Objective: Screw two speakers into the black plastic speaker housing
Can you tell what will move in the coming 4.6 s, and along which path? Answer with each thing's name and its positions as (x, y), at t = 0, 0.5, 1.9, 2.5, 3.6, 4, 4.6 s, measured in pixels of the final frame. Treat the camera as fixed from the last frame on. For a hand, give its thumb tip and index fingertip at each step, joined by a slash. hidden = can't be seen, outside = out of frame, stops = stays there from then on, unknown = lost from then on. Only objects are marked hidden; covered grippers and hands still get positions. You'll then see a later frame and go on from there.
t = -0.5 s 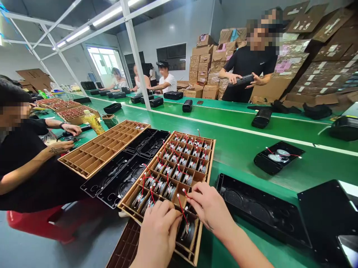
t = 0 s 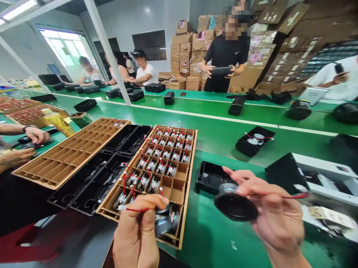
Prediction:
round speaker with red wire: (163, 221) hidden (232, 180) (216, 176) (217, 180) stops
round speaker with red wire: (235, 203) hidden (354, 229) (251, 182) (242, 179) stops
left hand: (149, 211)/(157, 212) (239, 232)/(244, 242) (226, 180)/(239, 171) (212, 177)/(219, 173) (212, 181)/(216, 179) stops
right hand: (266, 195)/(249, 191) outside/(289, 258) (339, 230)/(313, 207) (248, 190)/(245, 179) (236, 189)/(235, 181) (235, 190)/(234, 181) (239, 194)/(236, 180)

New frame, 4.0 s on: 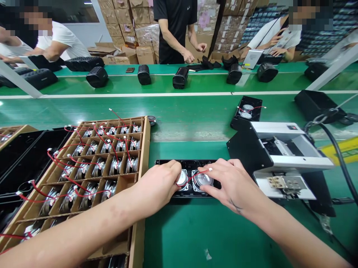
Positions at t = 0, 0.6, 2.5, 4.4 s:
left hand: (174, 183)/(178, 180) (172, 185)/(178, 183) (53, 179)/(51, 183) unknown

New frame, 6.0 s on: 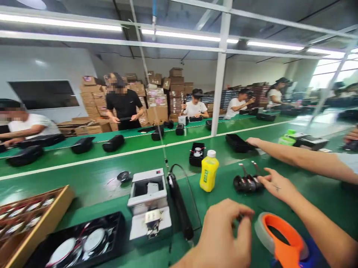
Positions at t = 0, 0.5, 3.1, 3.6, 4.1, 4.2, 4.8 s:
black plastic speaker housing: (78, 246) (78, 246) outside outside outside outside outside
black electric screwdriver: (180, 208) (180, 208) hidden hidden (134, 207) (128, 205) (120, 217)
left hand: (247, 221)/(254, 216) outside outside outside outside outside outside

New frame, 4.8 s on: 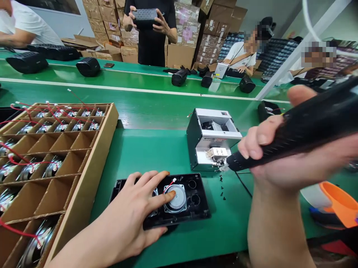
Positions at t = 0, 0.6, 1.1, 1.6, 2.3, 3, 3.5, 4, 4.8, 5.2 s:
black electric screwdriver: (299, 125) (250, 126) (232, 132) (223, 133) (214, 138) (316, 114) (299, 120) (212, 147) (171, 138) (168, 140)
left hand: (160, 221)/(176, 197) (162, 224)/(176, 197) (162, 217)/(177, 196) (160, 218)/(177, 195) (165, 219)/(176, 197) (159, 218)/(172, 197) (165, 225)/(171, 204) stops

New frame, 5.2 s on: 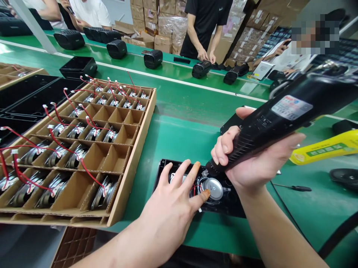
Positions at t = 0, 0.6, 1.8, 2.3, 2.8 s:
black electric screwdriver: (271, 125) (265, 129) outside hidden (275, 118)
left hand: (197, 207)/(210, 192) (196, 209)/(209, 192) (178, 198)/(187, 179) (176, 199)/(192, 184) (179, 201)/(192, 184)
right hand: (332, 124)/(238, 111) (303, 143)/(221, 130) unknown

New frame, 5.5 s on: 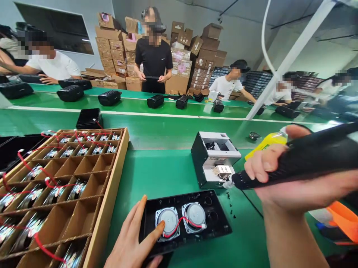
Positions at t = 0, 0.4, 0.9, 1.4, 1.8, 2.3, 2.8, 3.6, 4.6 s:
black electric screwdriver: (302, 159) (203, 152) (163, 166) (162, 163) (159, 163) (154, 172) (150, 179) (300, 141) (320, 184)
left hand: (147, 244)/(164, 225) (144, 259)/(165, 227) (148, 258)/(166, 224) (156, 252)/(166, 219) (156, 252)/(166, 218) (157, 255)/(166, 219) (157, 255)/(166, 218) (186, 241)/(195, 214) (194, 242)/(200, 215)
right hand: outside/(285, 127) (234, 153)/(179, 137) (175, 164)/(147, 155) (174, 163)/(146, 156) (169, 165)/(144, 158) (163, 181)/(139, 170) (161, 188)/(136, 178) (347, 144)/(272, 132) outside/(278, 159)

